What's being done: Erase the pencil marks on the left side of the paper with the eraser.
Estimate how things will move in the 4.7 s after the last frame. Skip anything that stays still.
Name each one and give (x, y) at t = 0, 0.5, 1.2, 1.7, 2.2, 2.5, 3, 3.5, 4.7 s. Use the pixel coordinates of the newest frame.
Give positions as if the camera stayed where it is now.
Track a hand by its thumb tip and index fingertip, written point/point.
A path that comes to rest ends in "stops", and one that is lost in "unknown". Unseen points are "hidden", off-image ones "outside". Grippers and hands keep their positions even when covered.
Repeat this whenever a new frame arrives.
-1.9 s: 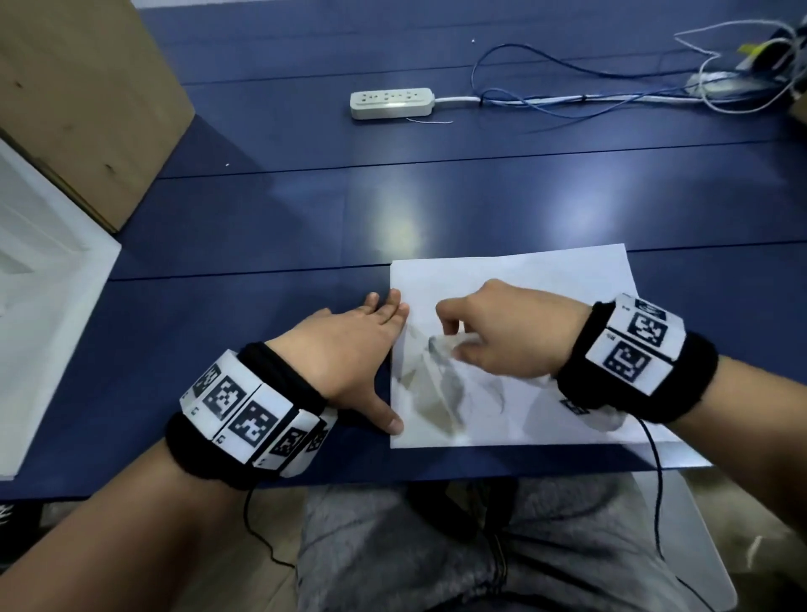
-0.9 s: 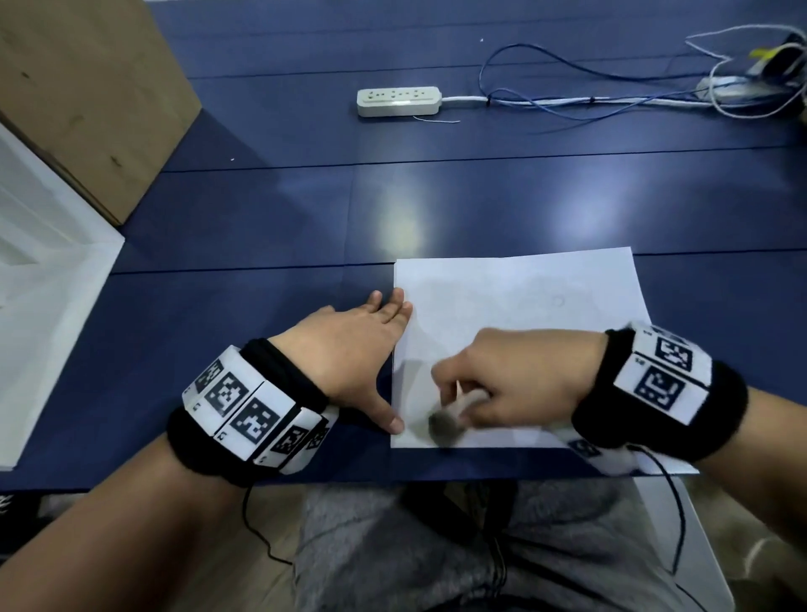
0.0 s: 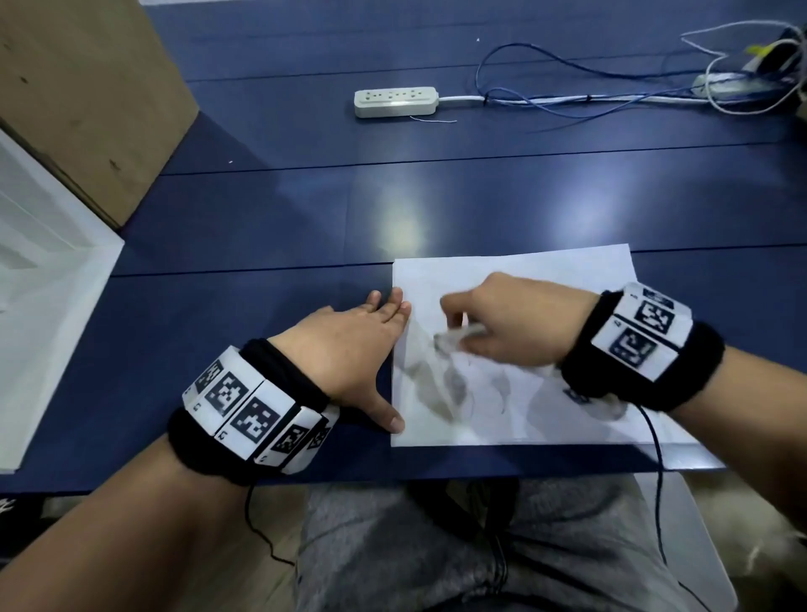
white eraser with gray tip: (458, 337) (457, 343) (458, 315) (452, 346) (457, 406) (465, 355) (464, 380) (462, 344) (470, 335)
left hand: (398, 428)/(407, 297) (400, 430)/(408, 296) (399, 427)/(408, 296) (397, 429)/(408, 296) (398, 428)/(407, 297) (400, 429)/(407, 297) (401, 430)/(425, 305) (427, 410)/(432, 314) (430, 416)/(422, 334)
right hand: (450, 341)/(454, 333) (451, 348)/(453, 339) (447, 316)/(460, 310) (451, 347)/(448, 338) (455, 413)/(449, 410) (463, 354)/(467, 350) (455, 389)/(461, 380) (461, 345)/(456, 337) (466, 336)/(461, 327)

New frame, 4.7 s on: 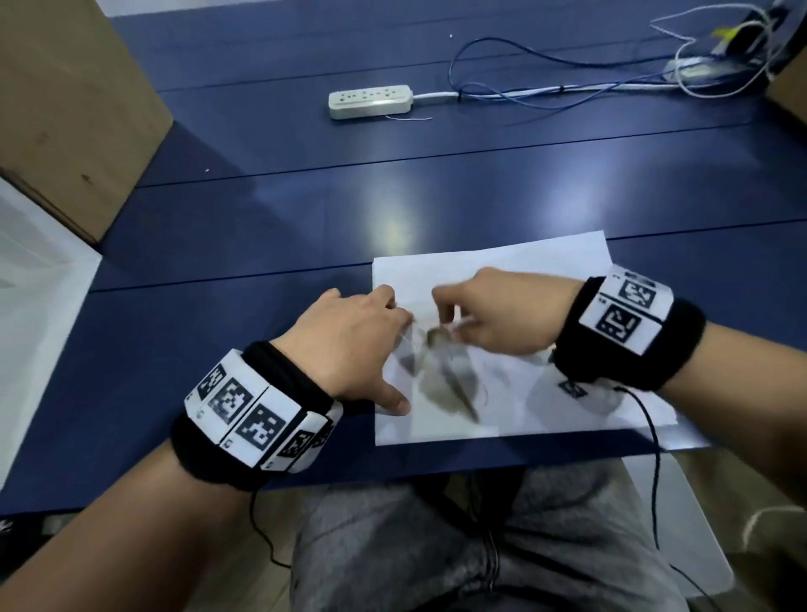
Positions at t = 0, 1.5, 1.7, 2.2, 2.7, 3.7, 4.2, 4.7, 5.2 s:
white eraser with gray tip: (449, 331) (452, 409) (458, 324) (463, 379) (466, 398) (460, 331) (461, 342) (469, 392) (469, 392)
right hand: (444, 332)/(441, 323) (455, 421)/(449, 414) (457, 324)/(453, 315) (457, 389)/(455, 379) (463, 404)/(451, 400) (461, 330)/(454, 321) (463, 345)/(458, 337) (465, 397)/(460, 391) (463, 400)/(453, 392)

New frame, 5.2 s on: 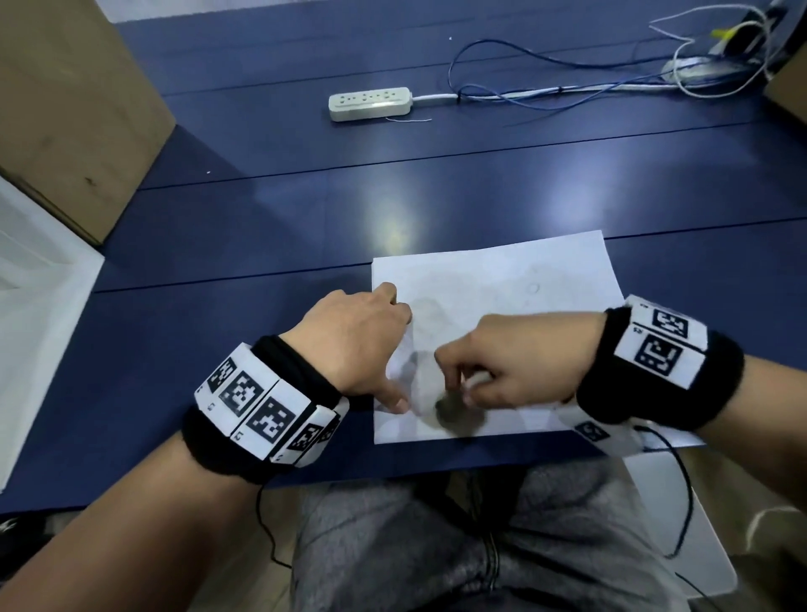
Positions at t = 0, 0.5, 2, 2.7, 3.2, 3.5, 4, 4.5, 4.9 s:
white eraser with gray tip: (467, 390) (456, 339) (476, 390) (474, 319) (477, 364) (478, 314) (477, 360) (488, 402) (495, 400)
left hand: (410, 412)/(396, 334) (410, 413)/(394, 338) (411, 412)/(396, 332) (411, 411)/(397, 335) (415, 413)/(426, 324) (432, 416)/(423, 333) (433, 415)/(417, 335) (444, 413)/(418, 333) (441, 411)/(417, 332)
right hand: (461, 398)/(451, 390) (453, 338)/(449, 330) (476, 397)/(465, 389) (467, 320)/(475, 311) (479, 368)/(470, 360) (467, 315)/(473, 304) (483, 366)/(475, 360) (488, 413)/(481, 402) (493, 415)/(489, 405)

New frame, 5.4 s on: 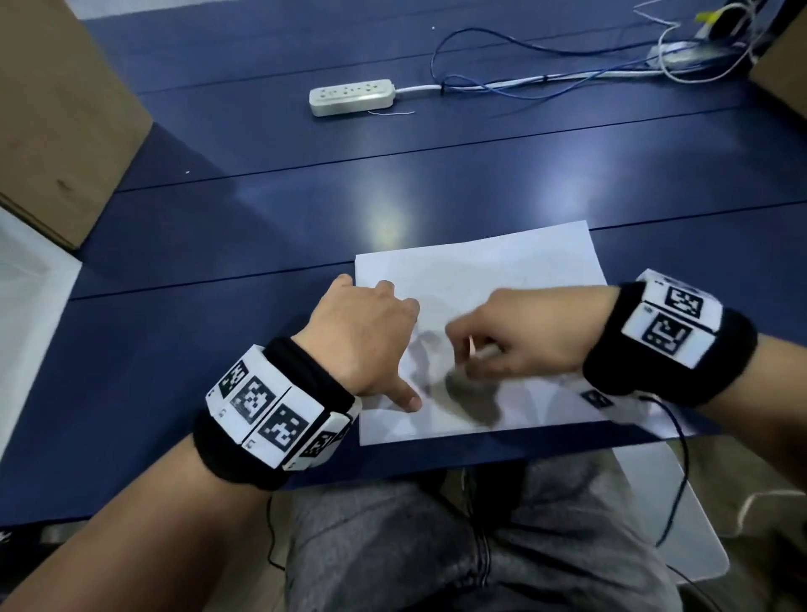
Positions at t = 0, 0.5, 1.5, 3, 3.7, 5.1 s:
white eraser with gray tip: (472, 363) (473, 313) (485, 401) (481, 330) (467, 309) (494, 402)
right hand: (465, 369)/(462, 361) (470, 313)/(471, 304) (485, 405)/(476, 398) (482, 336)/(479, 326) (458, 311)/(462, 300) (497, 411)/(489, 402)

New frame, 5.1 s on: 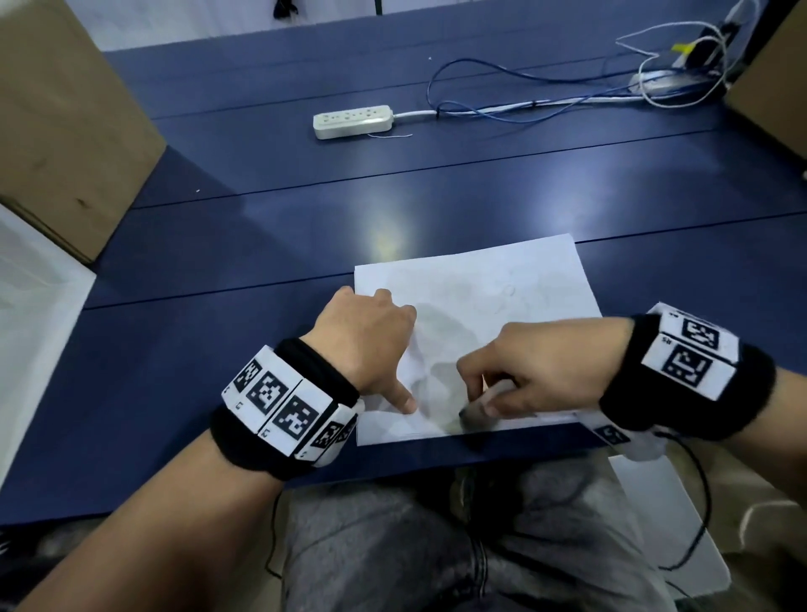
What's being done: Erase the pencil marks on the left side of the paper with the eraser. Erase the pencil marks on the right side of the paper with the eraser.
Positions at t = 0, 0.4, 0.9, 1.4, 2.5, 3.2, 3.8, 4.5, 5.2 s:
white eraser with gray tip: (484, 403) (515, 295) (491, 263) (488, 274) (483, 259) (489, 263) (497, 316) (499, 263) (493, 266)
left hand: (420, 411)/(399, 334) (429, 359)/(411, 299) (464, 333)/(445, 291) (463, 334)/(435, 297) (442, 345)/(435, 279) (435, 350)/(441, 272) (418, 358)/(438, 261) (428, 356)/(439, 263) (439, 350)/(441, 261)
right hand: (487, 411)/(479, 402) (507, 298)/(516, 292) (489, 264)/(492, 260) (484, 281)/(491, 276) (476, 262)/(489, 253) (490, 266)/(494, 260) (498, 316)/(500, 310) (484, 270)/(505, 263) (482, 274)/(497, 266)

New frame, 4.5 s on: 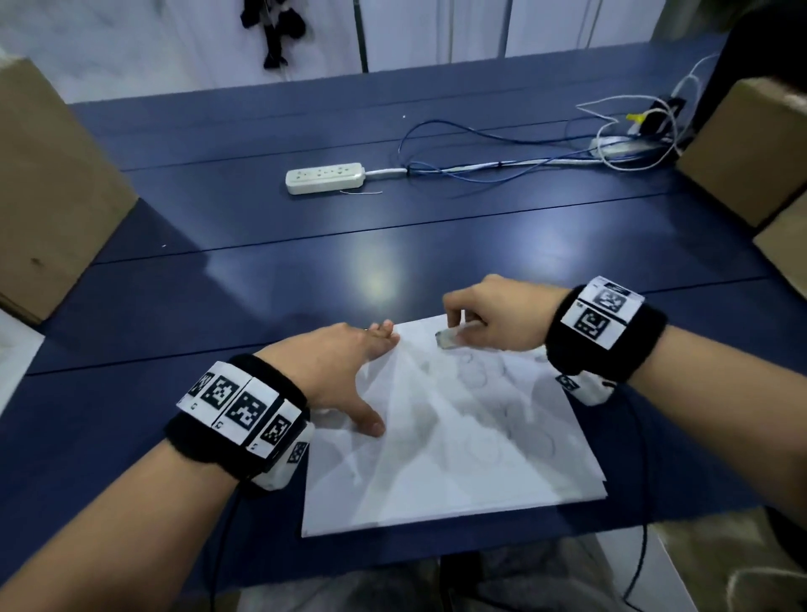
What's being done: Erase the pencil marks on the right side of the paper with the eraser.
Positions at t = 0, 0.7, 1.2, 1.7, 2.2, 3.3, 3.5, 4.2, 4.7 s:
white eraser with gray tip: (456, 334) (451, 337) (450, 331) (461, 379) (459, 374) (470, 376) (467, 318) stops
left hand: (383, 432)/(400, 329) (396, 425)/(402, 327) (397, 426)/(405, 333) (393, 433)/(387, 361) (390, 435)/(377, 368) stops
right hand: (441, 343)/(463, 334) (439, 346)/(457, 336) (443, 335)/(452, 327) (451, 381)/(463, 370) (449, 380)/(460, 370) (469, 381)/(470, 372) (456, 318)/(468, 311) (455, 328)/(470, 316) (460, 327)/(471, 319)

